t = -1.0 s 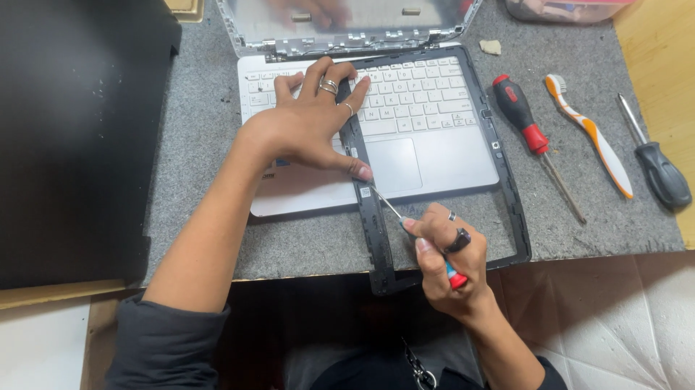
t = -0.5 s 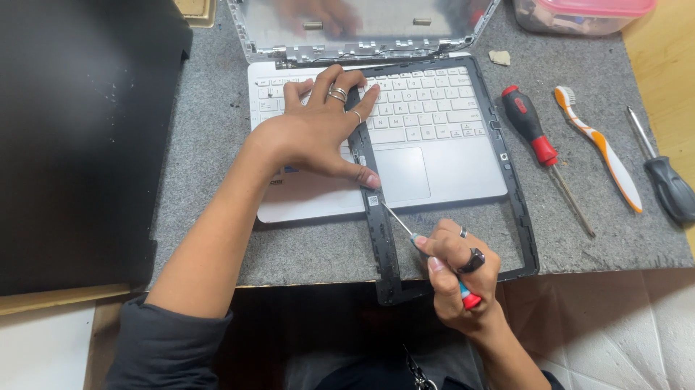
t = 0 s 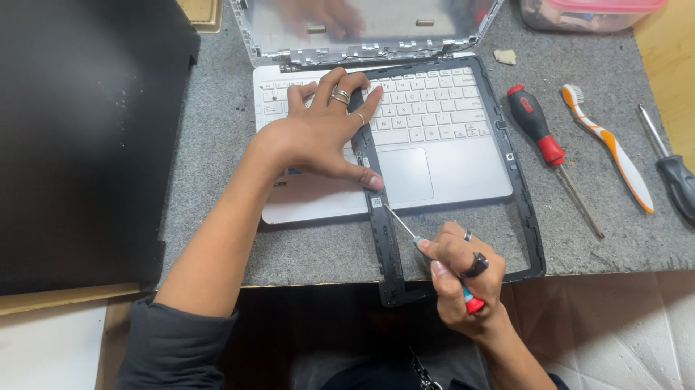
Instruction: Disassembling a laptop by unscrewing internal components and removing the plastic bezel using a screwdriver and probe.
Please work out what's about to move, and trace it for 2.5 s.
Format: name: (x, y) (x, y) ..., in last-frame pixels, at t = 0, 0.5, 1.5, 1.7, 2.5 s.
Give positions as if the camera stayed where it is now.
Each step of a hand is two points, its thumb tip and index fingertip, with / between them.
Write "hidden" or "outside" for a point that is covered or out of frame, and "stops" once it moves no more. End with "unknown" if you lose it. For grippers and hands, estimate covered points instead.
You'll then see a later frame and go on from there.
small screwdriver with red and blue handle: (434, 257) (426, 253) (431, 247) (429, 243) (435, 248)
right hand: (440, 261)/(421, 251) (433, 257)/(418, 254) (433, 248)/(417, 251) (429, 241)/(416, 248) (439, 251)/(422, 248)

